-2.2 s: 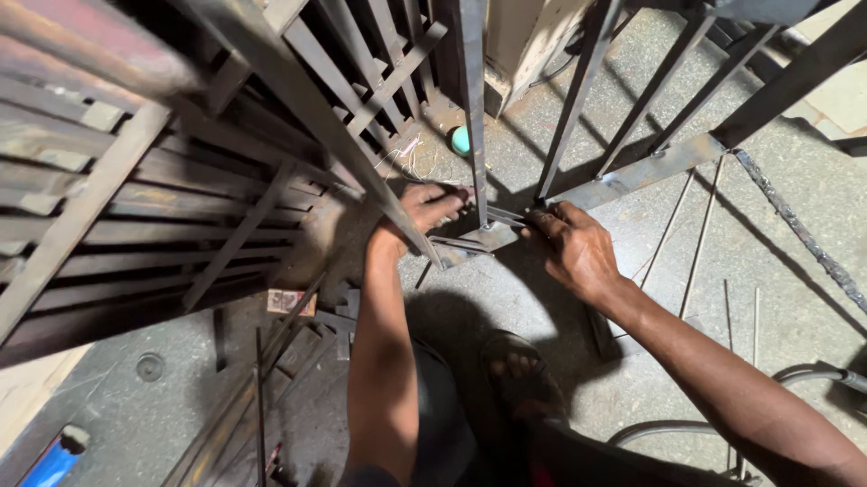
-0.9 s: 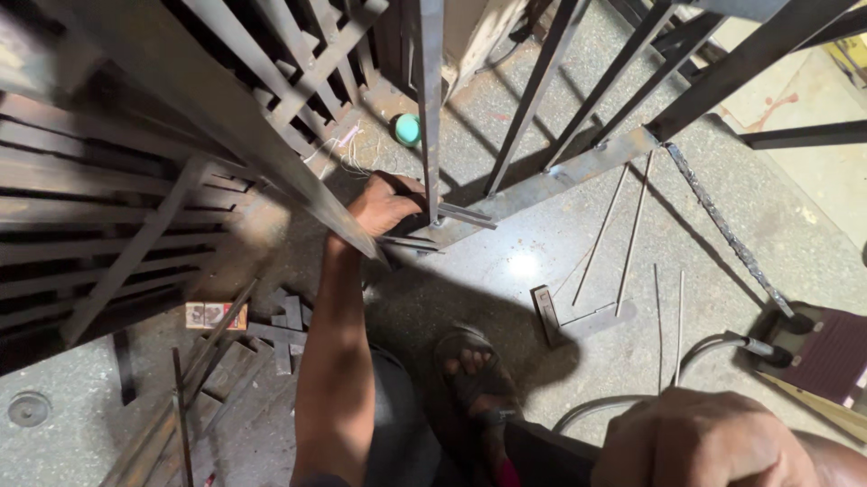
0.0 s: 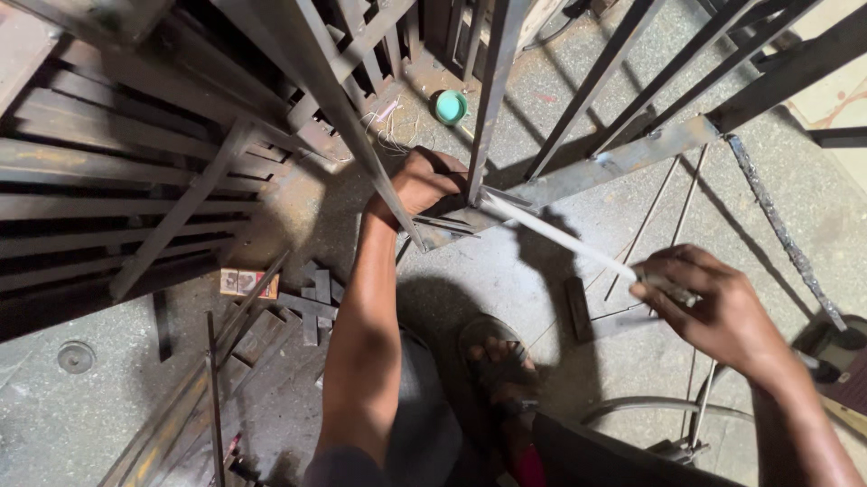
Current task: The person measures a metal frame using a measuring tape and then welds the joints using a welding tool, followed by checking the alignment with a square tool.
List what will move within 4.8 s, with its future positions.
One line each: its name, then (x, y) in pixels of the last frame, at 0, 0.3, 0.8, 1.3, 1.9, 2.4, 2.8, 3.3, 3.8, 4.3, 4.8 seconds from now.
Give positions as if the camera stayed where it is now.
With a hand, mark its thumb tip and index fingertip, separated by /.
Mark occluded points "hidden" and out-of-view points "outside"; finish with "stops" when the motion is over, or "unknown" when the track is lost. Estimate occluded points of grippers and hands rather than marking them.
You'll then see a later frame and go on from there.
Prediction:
white and green tape measure: (671, 287) (659, 284) (655, 270) (653, 264) (655, 262) (545, 383) (506, 394) (499, 385) stops
left hand: (469, 182)/(473, 181) (474, 183)/(476, 180) (477, 187)/(476, 185) (481, 186)/(476, 183) (482, 188)/(471, 187) stops
right hand: (643, 293)/(636, 278) (639, 283)/(642, 269) (642, 273)/(644, 258) (641, 271)/(643, 255) (643, 270)/(644, 254) (527, 358)/(530, 360) (490, 361)/(487, 353) (484, 353)/(486, 349) (482, 351)/(481, 345) stops

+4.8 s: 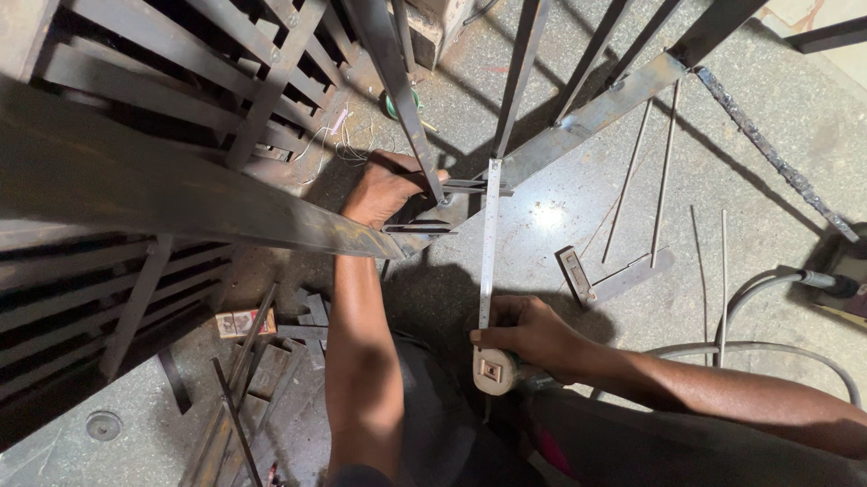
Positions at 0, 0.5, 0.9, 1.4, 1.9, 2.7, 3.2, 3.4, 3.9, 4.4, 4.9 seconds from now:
white and green tape measure: (494, 371) (495, 374) (496, 374) (496, 374) (496, 375) (612, 340) stops
black welding electrode holder with rod: (709, 394) (709, 394) (709, 394) (709, 394) (709, 394) (709, 394) (691, 399) (698, 393) (707, 388) (866, 376) (803, 360)
short grey metal channel piece: (466, 187) (468, 187) (469, 188) (468, 187) (466, 188) (467, 170) (468, 149) (466, 140) stops
left hand: (441, 179)/(432, 186) (443, 180)/(434, 186) (443, 180)/(433, 188) (441, 180)/(434, 185) (440, 181)/(430, 188) (428, 160)/(423, 162) (436, 138)/(430, 134) (438, 134)/(430, 129) (430, 129)/(422, 132) (434, 136)/(420, 137) (435, 135)/(423, 134)
right hand: (475, 337)/(479, 336) (476, 341)/(483, 342) (478, 341)/(483, 341) (475, 340)/(479, 339) (478, 341)/(483, 340) (642, 338)/(658, 314) (718, 388)/(698, 392) (717, 390)/(706, 389) (729, 383)/(701, 364) (800, 344)/outside (738, 336)/outside

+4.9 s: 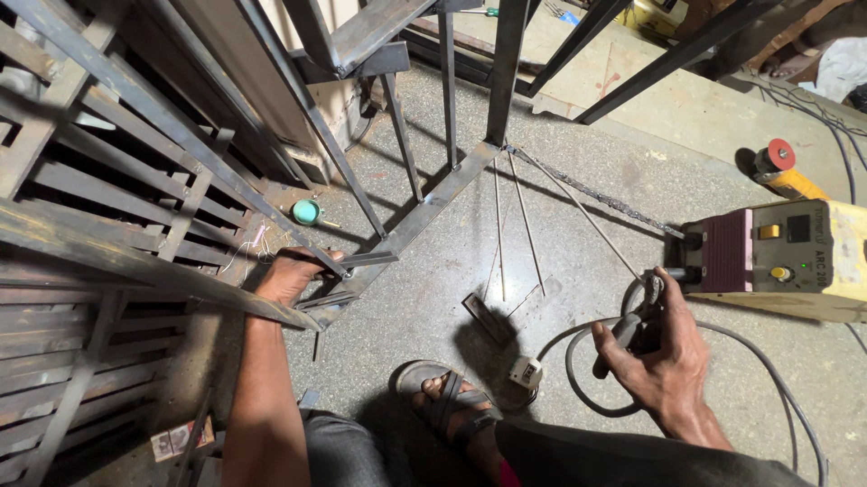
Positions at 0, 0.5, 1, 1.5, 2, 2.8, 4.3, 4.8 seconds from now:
black welding electrode holder with rod: (637, 329) (654, 340) (655, 347) (639, 340) (649, 342) (641, 332) (592, 344) (588, 350)
left hand: (339, 261)/(331, 264) (336, 261)/(331, 260) (337, 262)/(330, 263) (334, 264)/(326, 266) (330, 263)/(327, 266) (319, 265)/(326, 258) (323, 264)/(318, 268) (312, 248)/(310, 252)
right hand: (597, 330)/(662, 270) (641, 309)/(660, 291) (678, 306)/(664, 307) (640, 314)/(654, 279) (650, 321)/(663, 280) (645, 307)/(662, 266) (600, 375)/(617, 256) (577, 381)/(594, 270)

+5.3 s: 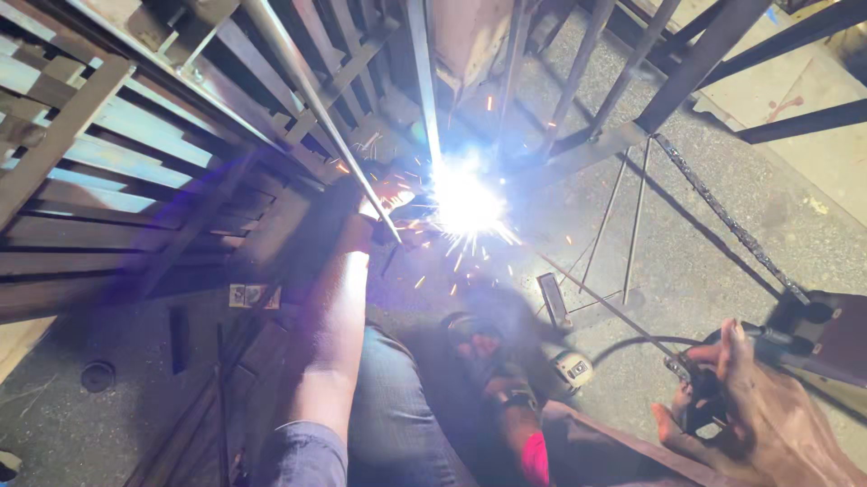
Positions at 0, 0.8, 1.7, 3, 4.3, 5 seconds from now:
white and green tape measure: (573, 369) (573, 369) (573, 369) (553, 367) (587, 288) (560, 314)
black welding electrode holder with rod: (699, 395) (768, 395) (724, 474) (732, 460) stops
short grey metal channel piece: hidden (463, 196) (477, 195) (467, 164) stops
left hand: (432, 174)/(428, 175) (426, 185)/(423, 185) (440, 185)/(436, 185) (409, 193)/(404, 201) (304, 288)/(305, 288) (364, 276)/(374, 273)
right hand: (667, 429)/(740, 323) (716, 408)/(759, 363) (725, 458)/(729, 444) (547, 394)/(556, 345) (590, 348)/(571, 344) (557, 262)/(544, 258)

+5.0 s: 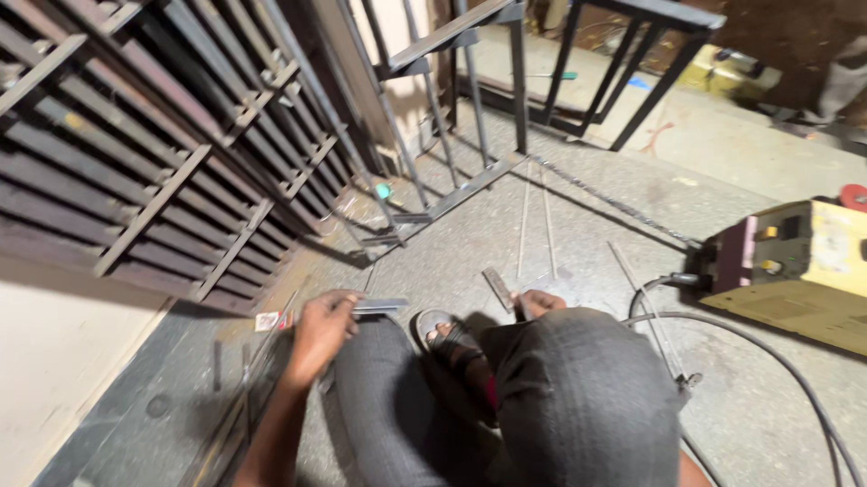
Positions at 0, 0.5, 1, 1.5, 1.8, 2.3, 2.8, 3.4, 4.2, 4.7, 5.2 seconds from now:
white and green tape measure: (523, 308) (520, 275) (511, 251) (495, 217) (487, 217) (496, 218) (565, 252) (582, 262) (607, 276) (569, 231) (559, 223)
short grey metal channel piece: (377, 306) (480, 258) (468, 231) (456, 194) stops
left hand: (353, 297)/(362, 296) (456, 250)/(464, 245) (443, 223)/(451, 217) (372, 205)/(372, 201) (394, 170)/(395, 179) (428, 200)/(433, 200) (430, 195)/(435, 193) (430, 192)/(435, 191) (431, 200)/(435, 200) stops
right hand: (504, 262)/(498, 265) (494, 268)/(496, 264) (485, 239)/(487, 225) (472, 201)/(477, 190) (466, 202)/(471, 192) (471, 207)/(474, 188) (554, 196)/(533, 205) (618, 254)/(583, 245) (581, 260)/(561, 251) (557, 214)/(553, 210) (545, 205)/(543, 201)

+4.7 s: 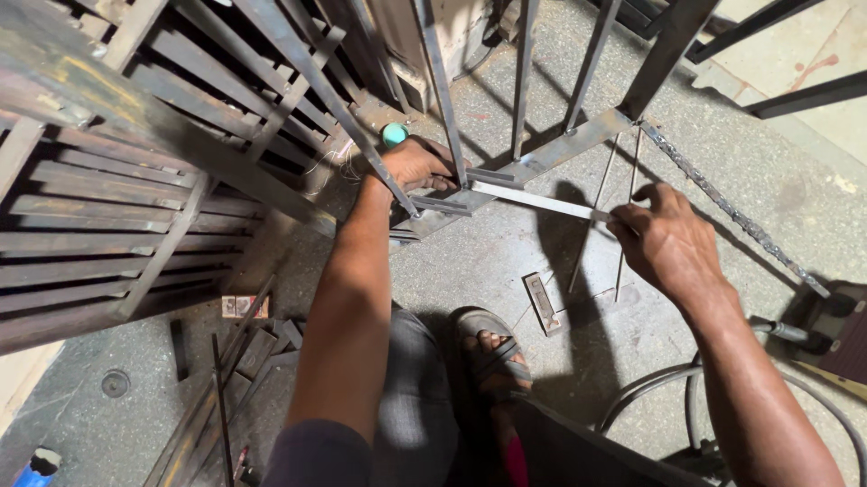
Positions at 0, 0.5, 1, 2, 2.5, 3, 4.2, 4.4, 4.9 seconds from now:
right hand: (626, 225)/(620, 214) (613, 215)/(612, 205) stops

